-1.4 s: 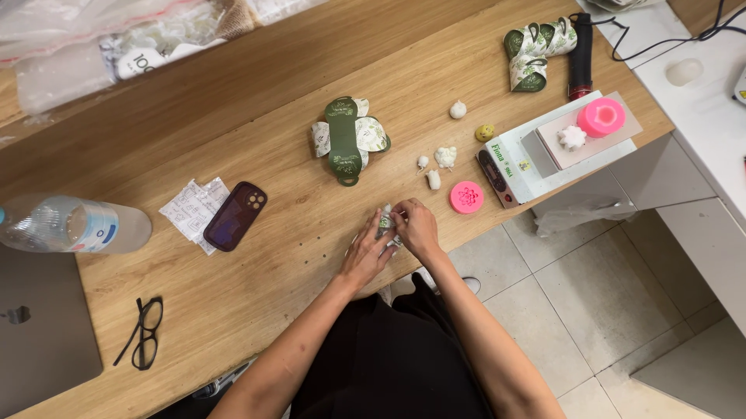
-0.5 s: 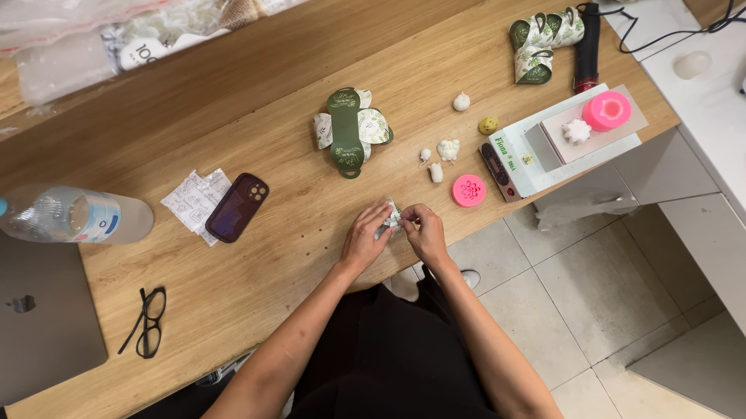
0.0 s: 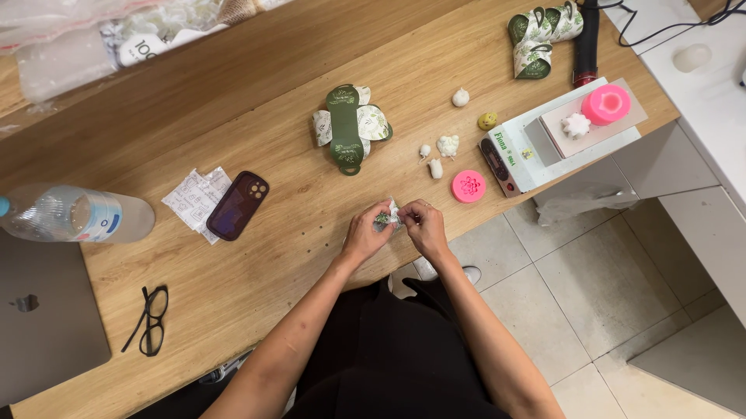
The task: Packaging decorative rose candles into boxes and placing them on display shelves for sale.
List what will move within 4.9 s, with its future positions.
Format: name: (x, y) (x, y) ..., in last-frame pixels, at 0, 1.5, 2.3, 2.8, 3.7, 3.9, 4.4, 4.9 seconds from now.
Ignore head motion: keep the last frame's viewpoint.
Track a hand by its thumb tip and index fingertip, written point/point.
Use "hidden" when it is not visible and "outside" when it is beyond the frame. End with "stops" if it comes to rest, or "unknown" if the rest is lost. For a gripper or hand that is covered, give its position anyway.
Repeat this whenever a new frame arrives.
green and white leaf-print gift box: (388, 216) (386, 229) (391, 221) (392, 220) (394, 207) (394, 208) (431, 179) (454, 183)
left hand: (394, 224)/(388, 215) (384, 211)/(386, 208) (377, 209)/(373, 207) (382, 209)/(379, 209) (381, 211)/(380, 180) (380, 219)/(394, 178) (428, 211)/(428, 162) (445, 217)/(446, 161)
right hand: (404, 217)/(401, 214) (398, 215)/(398, 212) (401, 211)/(399, 207) (395, 209)/(397, 205) (412, 207)/(407, 185) (435, 232)/(434, 210) (445, 188)/(451, 170) (458, 191)/(478, 154)

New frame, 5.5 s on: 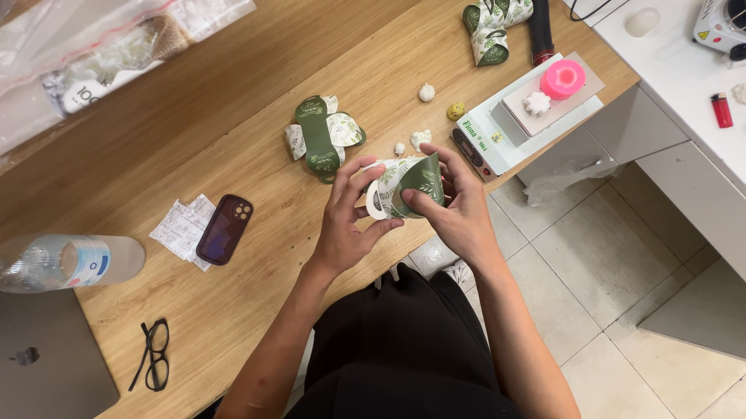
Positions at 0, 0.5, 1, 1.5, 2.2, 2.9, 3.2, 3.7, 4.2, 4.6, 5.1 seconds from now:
green and white leaf-print gift box: (406, 187) (404, 184) (396, 179) (386, 174) (410, 182) (418, 177) (419, 176) (430, 151) (427, 173) (428, 166) (422, 191)
left hand: (403, 223)/(385, 167) (376, 209)/(378, 165) (365, 202)/(364, 163) (376, 203)/(371, 165) (408, 204)/(401, 169) (415, 206)/(413, 169) (411, 204)/(413, 166) (414, 187)/(406, 179) (410, 188)/(400, 184) (417, 189)/(410, 186) (406, 197)/(398, 194)
right hand: (404, 195)/(420, 147) (386, 199)/(417, 142) (404, 193)/(432, 159) (383, 210)/(396, 233) (427, 208)/(420, 219) (428, 205)/(422, 214) (422, 207)/(431, 230) (424, 190)/(418, 203) (425, 193)/(409, 205) (428, 187)/(422, 201) (424, 193)/(432, 160)

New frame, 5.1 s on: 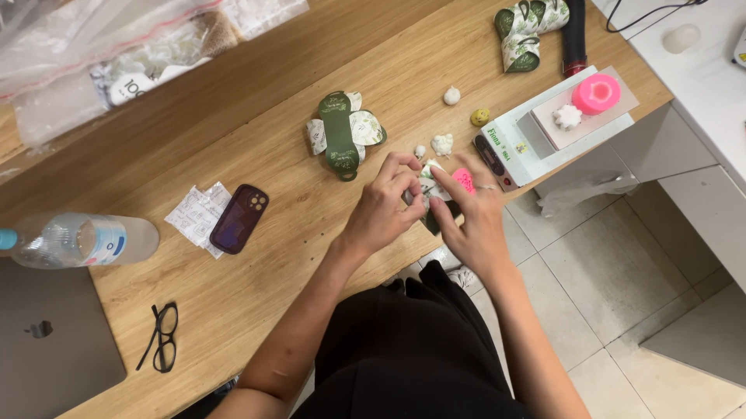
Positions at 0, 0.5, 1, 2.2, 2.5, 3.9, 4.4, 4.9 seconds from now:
green and white leaf-print gift box: (435, 192) (433, 193) (427, 195) (429, 185) (433, 182) (398, 110) (427, 95) (427, 95)
green and white leaf-print gift box: (521, 54) (521, 54) (521, 54) (521, 54) (521, 54) (521, 54) (525, 91) hidden
left hand: (418, 196)/(409, 193) (418, 197)/(414, 186) (413, 181)/(407, 179) (425, 161)/(411, 165) (432, 163)/(413, 162) (407, 121)/(381, 105) (401, 133)/(387, 93) (570, 129)/(569, 61)
right hand: (437, 195)/(448, 162) (430, 205)/(434, 171) (419, 200)/(423, 170) (409, 191)/(429, 161) (415, 191)/(434, 155) unknown

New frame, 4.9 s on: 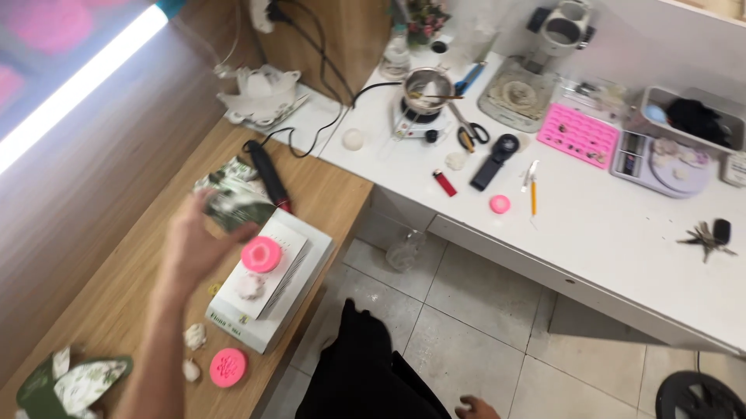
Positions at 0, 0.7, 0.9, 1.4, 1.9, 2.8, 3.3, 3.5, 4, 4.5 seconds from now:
green and white leaf-print gift box: (237, 209) (579, 372) (712, 388) outside outside outside outside outside outside outside
left hand: (255, 228)/(218, 189) (515, 378)/(508, 309) (620, 390)/(630, 305) outside outside outside (559, 95)/(527, 92) outside outside outside
right hand: (456, 408)/(464, 397) (542, 345)/(521, 311) (650, 394)/(631, 329) outside outside outside outside outside outside outside

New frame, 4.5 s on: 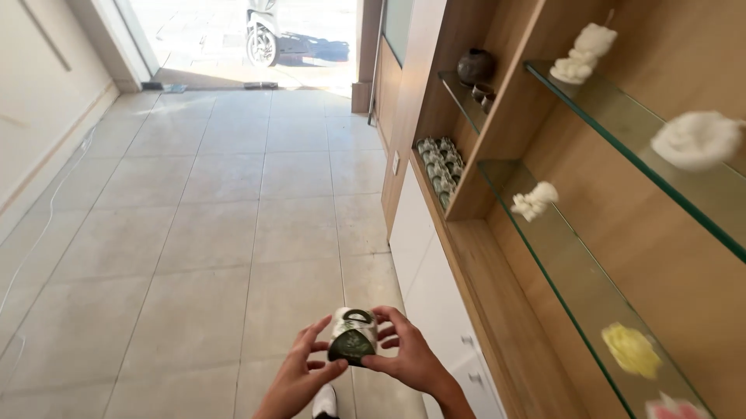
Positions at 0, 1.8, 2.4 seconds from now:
green and white leaf-print gift box: (353, 336) (457, 214) outside
left hand: (341, 360)/(327, 314) outside outside
right hand: (361, 362)/(368, 312) (452, 231)/(482, 229) outside

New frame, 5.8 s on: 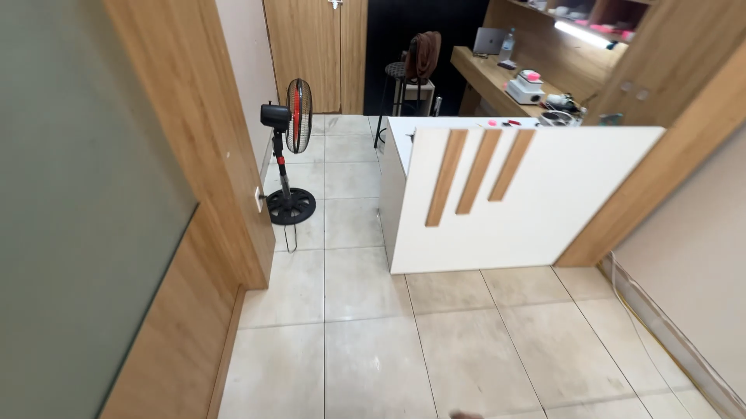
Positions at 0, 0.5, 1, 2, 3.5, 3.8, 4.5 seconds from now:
green and white leaf-print gift box: hidden hidden hidden (636, 99) (688, 186) (705, 151) (459, 41)

